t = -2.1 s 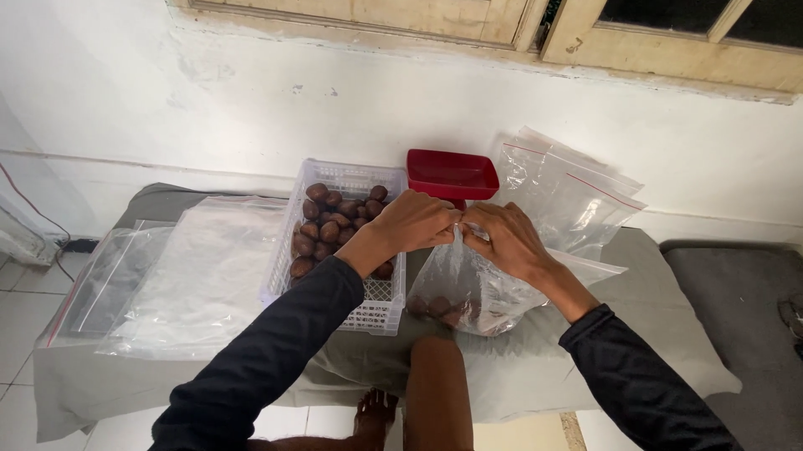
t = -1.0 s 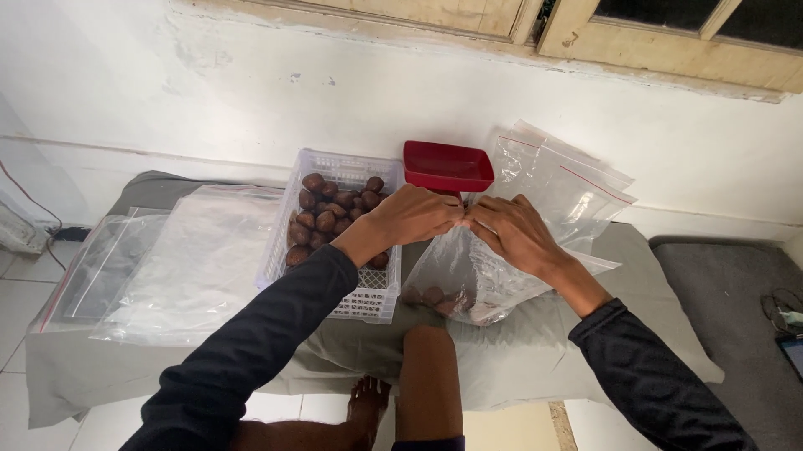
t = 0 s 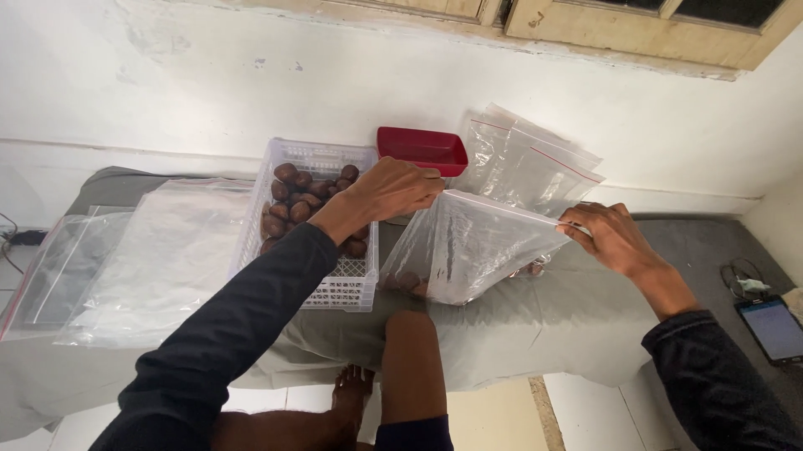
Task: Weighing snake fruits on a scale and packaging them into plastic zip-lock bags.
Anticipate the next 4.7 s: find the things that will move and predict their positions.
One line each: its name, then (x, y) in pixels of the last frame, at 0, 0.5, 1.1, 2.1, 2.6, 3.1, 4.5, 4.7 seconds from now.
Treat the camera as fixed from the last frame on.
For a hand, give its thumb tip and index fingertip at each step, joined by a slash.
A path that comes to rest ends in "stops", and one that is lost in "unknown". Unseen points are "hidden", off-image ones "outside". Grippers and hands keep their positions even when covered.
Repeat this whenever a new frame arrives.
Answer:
clear zip-lock bag of snake fruits: (467, 248) (525, 248) (557, 248) (545, 225) (540, 239) (538, 232) (511, 219) (511, 219)
left hand: (428, 189)/(424, 194) (475, 173)/(461, 183) (518, 199)/(506, 206) (518, 193)/(523, 150) (466, 212)/(477, 184) (381, 264)/(394, 254) (291, 248)/(292, 244) (293, 249)/(289, 246)
right hand: (563, 229)/(567, 233) (643, 218)/(669, 219) (659, 226)/(685, 220) (482, 280)/(536, 254) (482, 263)/(528, 248) (482, 272)/(529, 252) (325, 257)/(314, 237) (322, 264)/(312, 239)

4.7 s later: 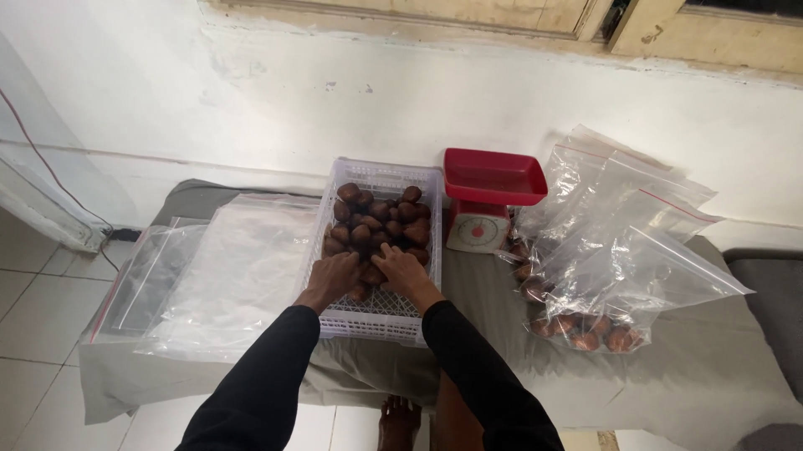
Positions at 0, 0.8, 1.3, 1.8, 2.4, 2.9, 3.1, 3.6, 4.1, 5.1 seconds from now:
brown snake fruit: hidden hidden (377, 266) (393, 222) (512, 156) (475, 172) stops
left hand: (356, 269)/(353, 266) (363, 294)/(359, 277) (359, 290)/(350, 278) (365, 295)/(350, 285) (367, 294)/(362, 275) (366, 295)/(363, 272) (367, 294)/(363, 271) (366, 296)/(360, 275) (364, 266)/(357, 266) (351, 264)/(356, 253)
right hand: (385, 286)/(375, 259) (389, 282)/(377, 258) (383, 281)/(384, 258) (388, 235)/(399, 220) (501, 170)/(516, 149) (481, 180)/(475, 161) (474, 180)/(469, 162) (471, 178)/(476, 161) (388, 256)/(386, 247) (371, 309)/(374, 290)

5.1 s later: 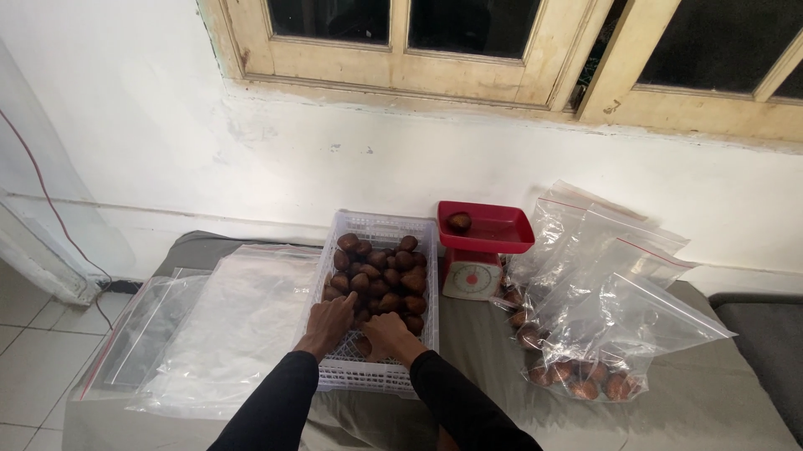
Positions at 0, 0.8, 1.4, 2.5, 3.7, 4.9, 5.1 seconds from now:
brown snake fruit: (361, 346) (498, 216) (482, 223) stops
left hand: (348, 311)/(353, 300) (349, 311)/(353, 300) (349, 313)/(355, 296) (342, 339)/(347, 324) (341, 337)/(338, 338) (373, 338)/(368, 312) (374, 329)/(374, 303)
right hand: (367, 357)/(370, 337) (497, 228)/(504, 214) (487, 230)/(486, 221) (387, 311)/(392, 306) (389, 313)/(398, 312) (365, 328)/(378, 309) (364, 323)/(378, 303)

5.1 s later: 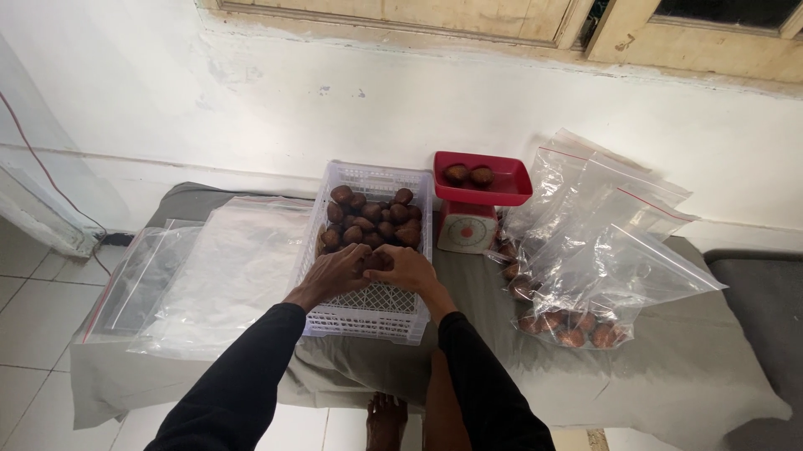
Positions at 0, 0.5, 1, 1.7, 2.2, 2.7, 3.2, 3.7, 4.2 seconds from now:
brown snake fruit: (374, 262) (499, 160) (512, 172) (500, 176) stops
brown snake fruit: hidden hidden hidden hidden hidden hidden hidden (433, 183) (461, 175)
left hand: (369, 279)/(369, 253) (347, 277)/(347, 266) (342, 275)/(346, 257) (339, 269)/(345, 258) (341, 266)/(344, 257) (343, 262)/(347, 251) (341, 255)/(348, 244) (341, 272)/(351, 253) (342, 273)/(355, 251)
right hand: (359, 272)/(374, 253) (483, 156)/(494, 154) (515, 183)/(513, 178) (501, 180)/(502, 173) (457, 175)/(454, 169) (392, 257)/(383, 246) (389, 262)/(382, 246) (427, 195)/(433, 176) (468, 182)/(472, 172)

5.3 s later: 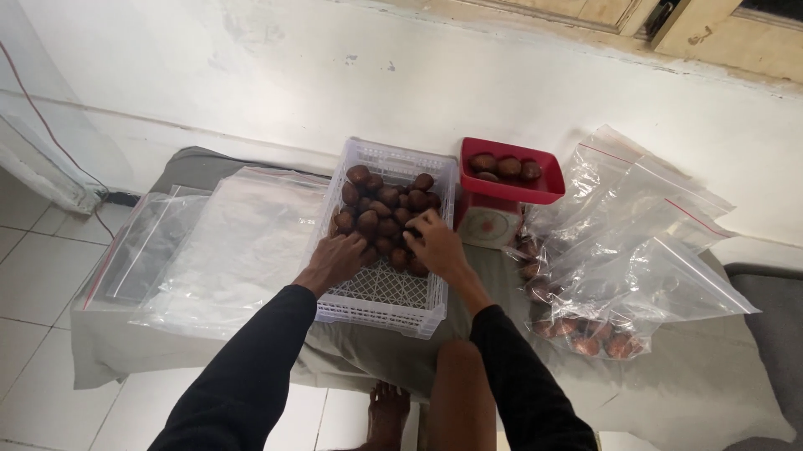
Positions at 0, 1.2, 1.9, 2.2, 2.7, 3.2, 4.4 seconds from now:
brown snake fruit: hidden hidden hidden (390, 253) (396, 247) (513, 155) (512, 180)
left hand: (357, 260)/(361, 249) (341, 268)/(337, 272) (372, 284)/(360, 267) (387, 268)/(382, 250) (389, 269)/(388, 235) (353, 262)/(354, 244) (351, 255)/(356, 240)
right hand: (404, 234)/(406, 227) (406, 243)/(412, 246) (399, 250)/(407, 245) (386, 252)/(397, 246) (384, 257)/(398, 244) (498, 168)/(519, 152) (508, 179)/(518, 179)

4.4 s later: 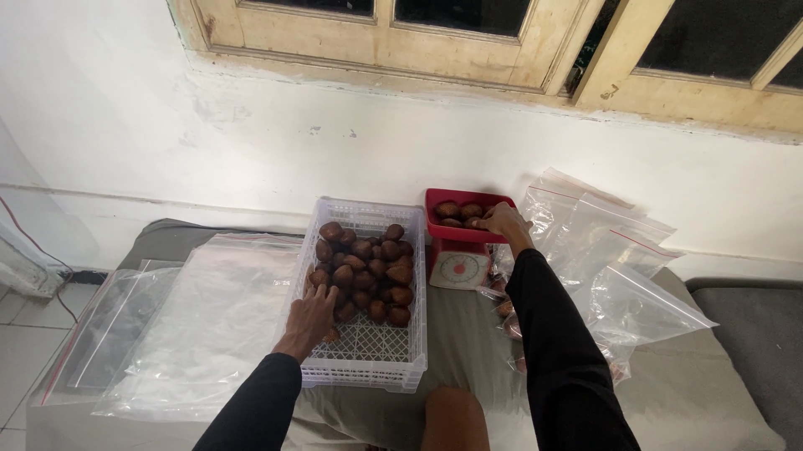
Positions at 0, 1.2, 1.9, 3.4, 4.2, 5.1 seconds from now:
brown snake fruit: hidden hidden hidden (382, 271) (498, 219) (493, 224)
left hand: (328, 311)/(332, 294) (330, 308)/(331, 302) (323, 333)/(332, 319) (353, 272)/(353, 291) (341, 328)/(337, 324) (337, 327)/(336, 327)
right hand: (471, 223)/(481, 222) (438, 211)/(433, 208) (379, 305)/(385, 298) (376, 283)/(392, 263) (503, 224)/(507, 211) (501, 218)/(500, 217)

